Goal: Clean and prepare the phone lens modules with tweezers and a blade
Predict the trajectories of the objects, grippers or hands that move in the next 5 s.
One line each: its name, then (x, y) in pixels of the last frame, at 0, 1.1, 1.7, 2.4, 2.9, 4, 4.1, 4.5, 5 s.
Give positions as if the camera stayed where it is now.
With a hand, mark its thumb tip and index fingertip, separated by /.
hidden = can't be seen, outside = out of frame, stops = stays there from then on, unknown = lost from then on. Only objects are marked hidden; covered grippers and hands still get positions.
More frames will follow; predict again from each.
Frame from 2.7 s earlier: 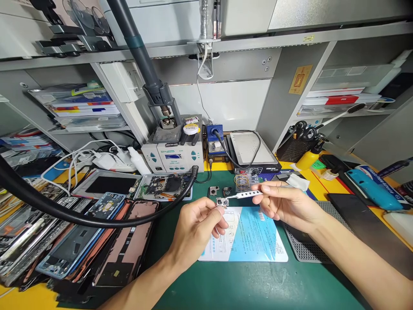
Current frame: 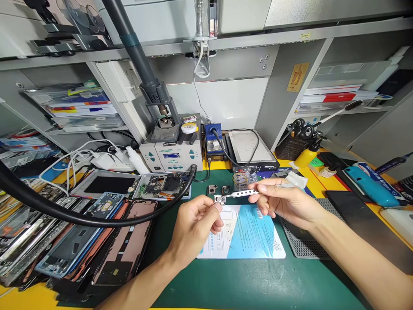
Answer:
perforated metal tweezers: (256, 191) (259, 194) (261, 194) (260, 193) (260, 193) (260, 193) (260, 193) (262, 194) (264, 196)
right hand: (256, 186)/(247, 187) (261, 195)/(252, 190) (261, 197)/(253, 192) (261, 193)/(253, 189) (262, 192)/(254, 189) (261, 192)/(253, 189) (260, 192)/(252, 189) (262, 196)/(254, 192) (263, 202)/(255, 196)

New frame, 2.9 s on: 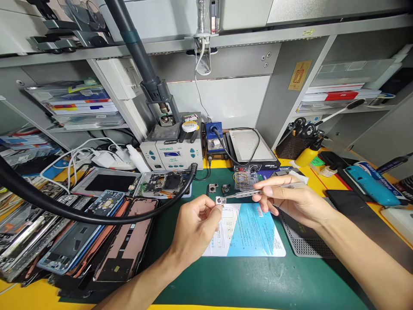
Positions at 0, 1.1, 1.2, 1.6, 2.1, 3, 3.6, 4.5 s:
right hand: (263, 190)/(255, 187) (262, 191)/(253, 188) (261, 191)/(253, 188) (263, 195)/(255, 191) (264, 200)/(255, 194) (268, 203)/(260, 197) (269, 192)/(262, 187) (266, 197)/(257, 191)

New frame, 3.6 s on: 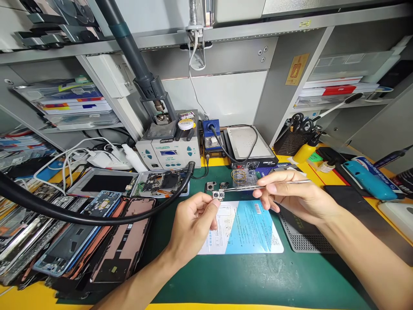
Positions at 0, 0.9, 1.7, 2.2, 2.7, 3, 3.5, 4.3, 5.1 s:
right hand: (266, 188)/(259, 184) (263, 194)/(254, 188) (263, 190)/(255, 187) (262, 191)/(255, 188) (262, 193)/(254, 189) (263, 196)/(253, 191) (263, 195)/(254, 192) (263, 193)/(256, 190) (264, 189)/(256, 186)

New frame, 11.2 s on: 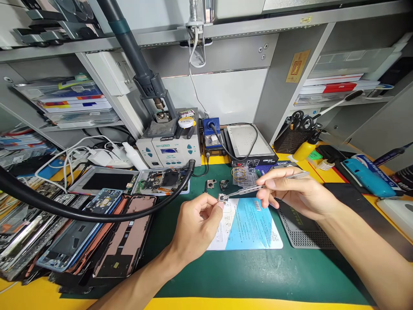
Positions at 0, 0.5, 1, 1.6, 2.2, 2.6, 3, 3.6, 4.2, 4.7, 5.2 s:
right hand: (265, 182)/(258, 183) (265, 183)/(258, 183) (266, 182)/(259, 183) (264, 182)/(256, 182) (265, 186)/(256, 184) (265, 189)/(257, 187) (265, 192)/(257, 191) (267, 191)/(256, 186) (266, 181)/(257, 183) (266, 185)/(260, 183) (269, 190)/(262, 184)

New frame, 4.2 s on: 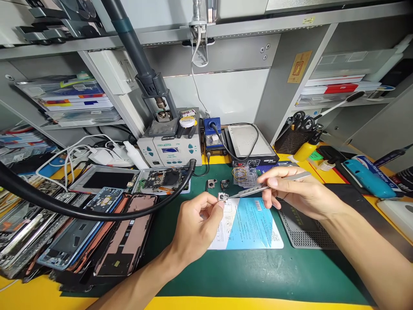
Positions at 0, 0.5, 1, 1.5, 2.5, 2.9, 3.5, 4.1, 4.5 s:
right hand: (267, 181)/(258, 183) (267, 185)/(261, 183) (270, 190)/(263, 184) (273, 193)/(266, 187) (268, 170)/(261, 181) (265, 173)/(259, 183) (264, 175)/(261, 181) (266, 173)/(265, 181) (269, 184)/(262, 183)

